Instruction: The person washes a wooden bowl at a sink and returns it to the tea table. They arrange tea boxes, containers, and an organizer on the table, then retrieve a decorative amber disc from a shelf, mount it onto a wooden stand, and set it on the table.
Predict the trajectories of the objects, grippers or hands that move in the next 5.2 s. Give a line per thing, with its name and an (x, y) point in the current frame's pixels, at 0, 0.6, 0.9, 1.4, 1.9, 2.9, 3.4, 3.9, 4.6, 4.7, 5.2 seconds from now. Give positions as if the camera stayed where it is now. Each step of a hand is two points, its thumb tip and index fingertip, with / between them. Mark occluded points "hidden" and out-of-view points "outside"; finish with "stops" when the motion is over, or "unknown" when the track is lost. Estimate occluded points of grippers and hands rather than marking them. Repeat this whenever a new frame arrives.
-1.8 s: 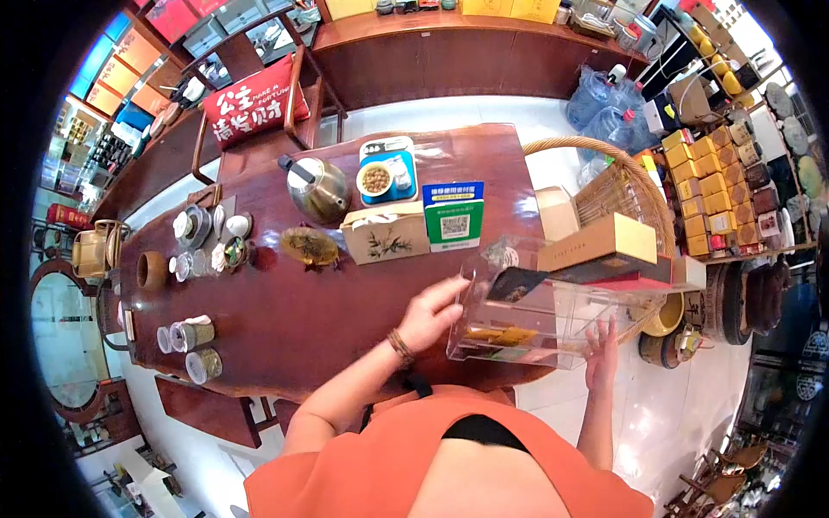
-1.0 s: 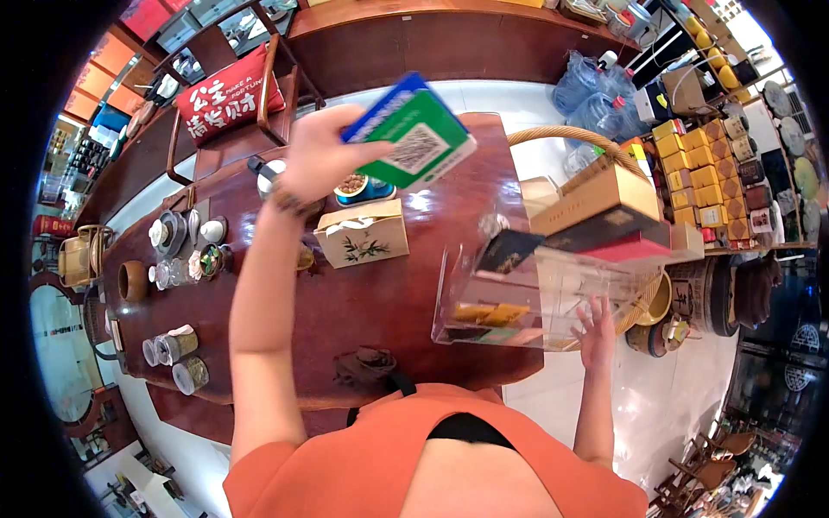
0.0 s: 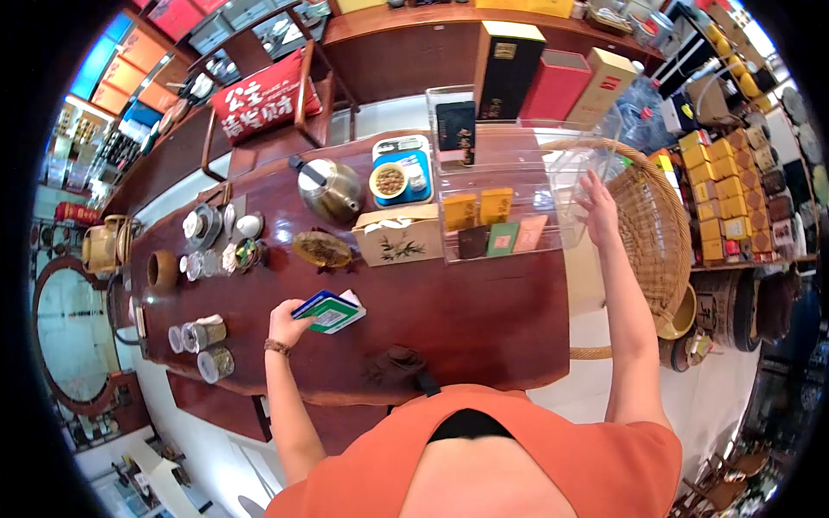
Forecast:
clear acrylic organizer with tea boxes: (512, 181) (509, 180) (501, 185) (504, 189) (502, 187) (501, 196) stops
green and blue QR code sign: (329, 312) (313, 308) (313, 308) (313, 308) (313, 308) (313, 308) (313, 308) (320, 308) (328, 306) (333, 305) (372, 339)
tan tissue box with bamboo print: (399, 237) (409, 238) (400, 247) (397, 245) (385, 242) (386, 247) (381, 255) (373, 253) (392, 254) stops
left hand: (313, 319)/(306, 306) (391, 231)/(393, 222) (380, 242)/(380, 242) (381, 245)/(384, 237) (416, 251)/(405, 222) (434, 241)/(426, 242) (378, 290)/(374, 285) (292, 322)/(274, 294) (299, 329)/(289, 299) (304, 326)/(299, 305) (343, 347)/(350, 330)
right hand: (594, 180)/(589, 172) (596, 180)/(589, 171) (590, 182)/(584, 175) (593, 193)/(586, 186) (589, 195)/(586, 184) (589, 206)/(589, 192) (590, 223)/(600, 210) (390, 244)/(379, 230) (341, 310)/(332, 275) (337, 320)/(334, 290) (368, 350)/(361, 333)

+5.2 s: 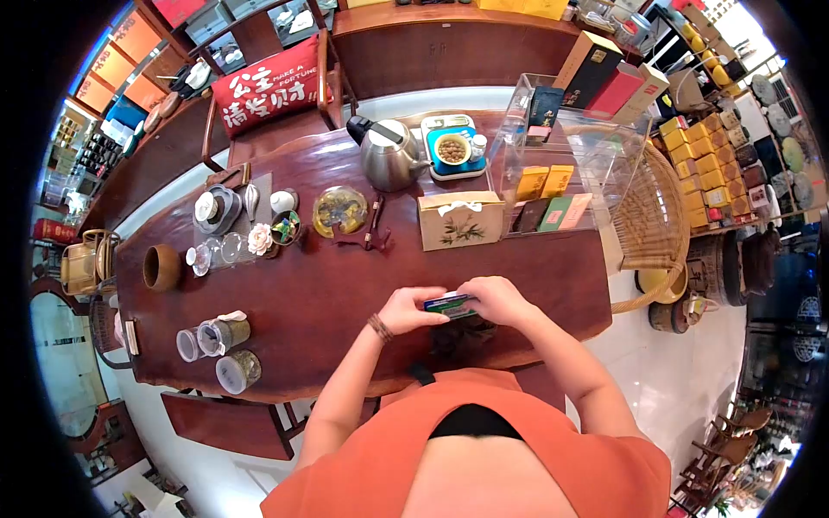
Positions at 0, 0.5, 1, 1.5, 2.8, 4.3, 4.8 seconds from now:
amber scorpion disc: (339, 211) (339, 211) (341, 209) (338, 205) (370, 227) (378, 229) (368, 231)
reddish wooden display stand: (373, 225) (373, 225) (373, 225) (394, 246) (366, 204) (359, 253) (356, 255)
left hand: (438, 309)/(439, 291) (418, 257)/(409, 243) (323, 223)/(320, 237) (340, 211)/(314, 231) (346, 233)/(344, 219) (366, 255)/(356, 245) (362, 255)/(356, 251)
right hand: (468, 306)/(459, 290) (466, 304)/(461, 293) (386, 236)/(405, 234) (403, 257)/(409, 261) (404, 232)/(407, 229) (394, 237)/(396, 221) (385, 243)/(389, 231)

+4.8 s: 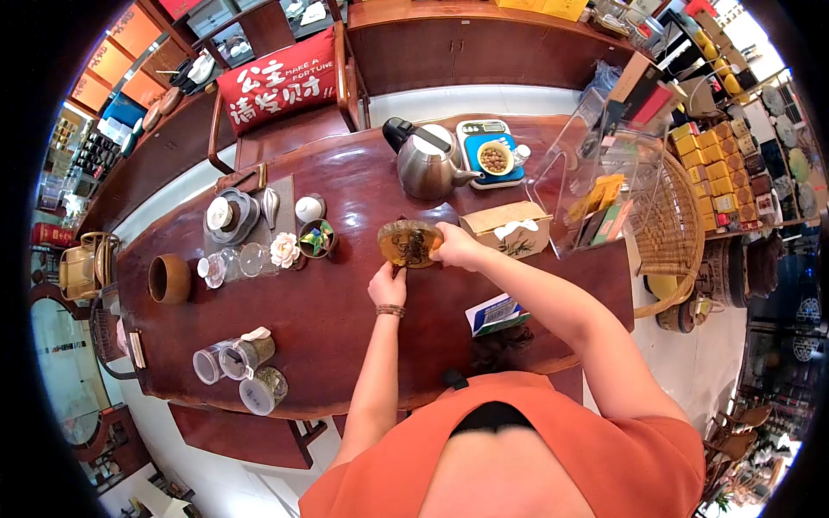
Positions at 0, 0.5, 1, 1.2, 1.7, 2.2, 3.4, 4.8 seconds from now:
reddish wooden display stand: (396, 268) (399, 270) (402, 273) (403, 274) (404, 264) (404, 265) (407, 271) (424, 283)
left hand: (403, 269)/(396, 264) (404, 268)/(401, 248) (411, 273)/(407, 260) (409, 276)/(404, 270) (407, 262)/(401, 256) (408, 263)/(402, 259) (409, 269)/(403, 265) (438, 285)/(394, 276)
right hand: (431, 258)/(434, 244) (442, 263)/(440, 248) (442, 259)/(440, 242) (440, 258)/(436, 242) (447, 247)/(443, 227) (433, 255)/(439, 239) (440, 261)/(440, 247) (435, 272)/(429, 257)

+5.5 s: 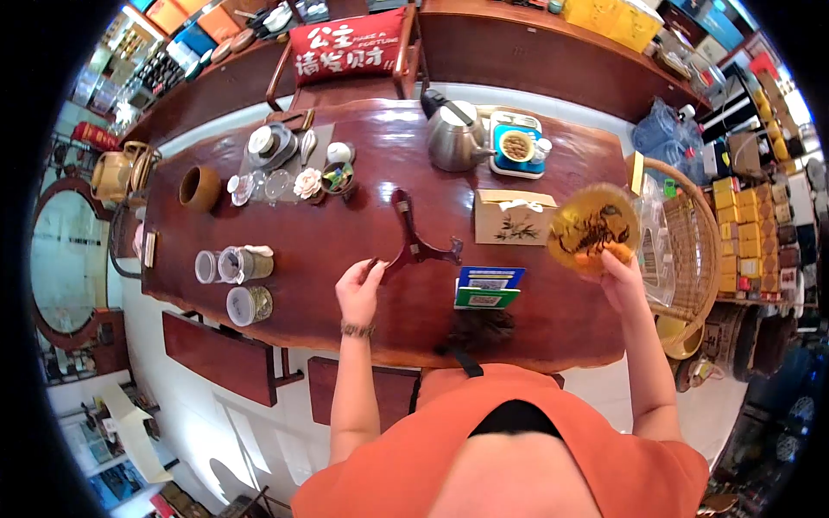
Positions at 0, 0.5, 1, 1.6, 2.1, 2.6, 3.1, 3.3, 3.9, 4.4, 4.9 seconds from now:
amber scorpion disc: (593, 232) (621, 339) (655, 431) (709, 433) (723, 449) (742, 459) (764, 421) (771, 399) (786, 345) (789, 308) (766, 276)
reddish wooden display stand: (414, 246) (467, 261) (615, 268) (683, 421) (725, 433) (723, 467) (743, 437) (757, 416) (777, 361) (786, 303) (774, 262)
left hand: (379, 265)/(379, 260) (441, 226)/(451, 242) (641, 235)/(640, 248) (718, 415)/(711, 414) (727, 446)/(724, 445) (745, 458)/(742, 460) (768, 417)/(765, 419) (773, 395)/(771, 397) (788, 340)/(786, 340) (791, 306)/(788, 304) (768, 267)/(764, 270)
right hand: (602, 252)/(591, 239) (621, 357)/(615, 349) (650, 440)/(647, 432) (708, 449)/(707, 436) (719, 448)/(717, 443) (731, 465)/(731, 464) (751, 441)/(750, 442) (764, 417)/(763, 417) (784, 361)/(783, 361) (792, 303)/(792, 301) (781, 262)/(780, 260)

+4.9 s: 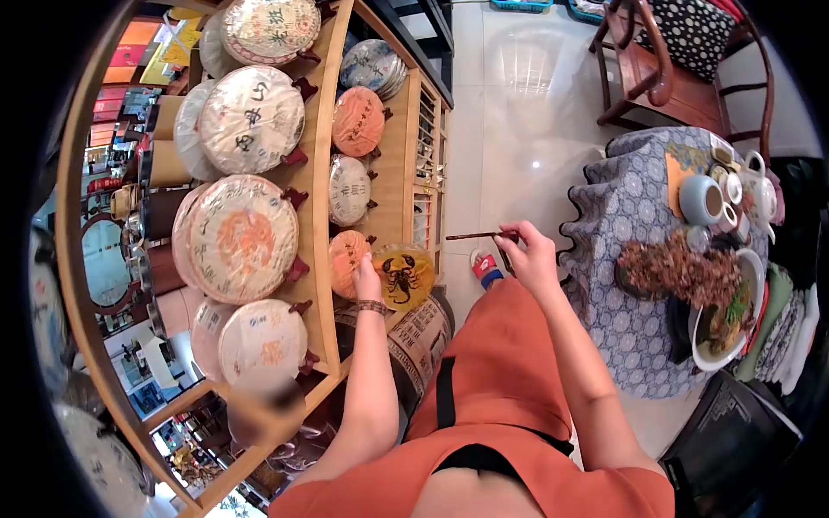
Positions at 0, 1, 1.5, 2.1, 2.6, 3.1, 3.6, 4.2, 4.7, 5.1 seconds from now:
amber scorpion disc: (402, 277) (370, 228) (417, 280) (431, 325) (430, 324) (402, 294) (383, 236) (368, 224) (372, 229) (394, 213)
reddish wooden display stand: (482, 236) (411, 177) (442, 198) (363, 173) (363, 200) (362, 189) (362, 189) (374, 182) stops
dark wooden display stand: (372, 190) (372, 190) (372, 190) (372, 190) (372, 190) (381, 221) (467, 204) (392, 198) (389, 195) (403, 193)
white paper-wrapped tea cake: (347, 190) (350, 184) (380, 226) (395, 269) (391, 273) (360, 250) (350, 198) (348, 185) (352, 193) (351, 193)
left hand: (364, 255)/(373, 258) (343, 199)/(334, 203) (377, 249)/(374, 251) (392, 293)/(389, 292) (390, 298)/(382, 295) (361, 277)/(354, 275) (350, 217)/(346, 219) (344, 202)/(340, 207) (346, 207)/(342, 209) (345, 211)/(322, 217)
right hand: (502, 238)/(507, 230) (373, 172)/(372, 173) (400, 201)/(400, 199) (358, 174)/(358, 169) (340, 194)/(333, 191) (394, 220)/(393, 214) (452, 176)/(450, 175) (387, 170)/(386, 172) (381, 170)/(384, 174) (398, 167)/(396, 166)

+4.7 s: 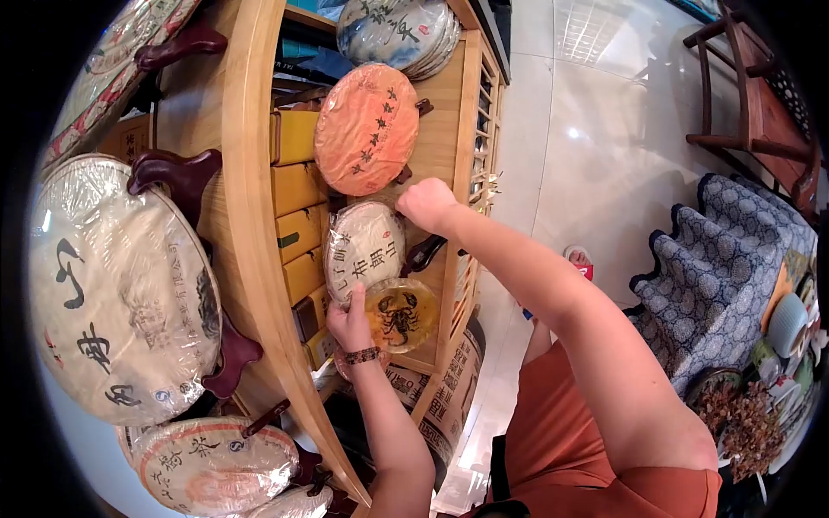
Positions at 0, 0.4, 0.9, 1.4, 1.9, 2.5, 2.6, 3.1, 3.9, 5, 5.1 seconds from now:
amber scorpion disc: (399, 315) (433, 288) (439, 284) (501, 491) outside outside outside outside (207, 473) (161, 384) (160, 378)
dark wooden display stand: (425, 253) (448, 254) (486, 318) outside outside outside outside outside (220, 481) (163, 395) (161, 389)
left hand: (357, 285)/(351, 280) (356, 294)/(322, 292) (470, 305)/(423, 292) (479, 514)/(493, 489) outside outside outside outside (225, 473)/(219, 468) (166, 389)/(163, 385) (164, 383)/(161, 379)
right hand: (413, 210)/(416, 213) (442, 208)/(437, 203) (461, 288)/(470, 284) outside outside outside outside outside (207, 474)/(206, 470) (160, 391)/(160, 384) (158, 385)/(157, 379)

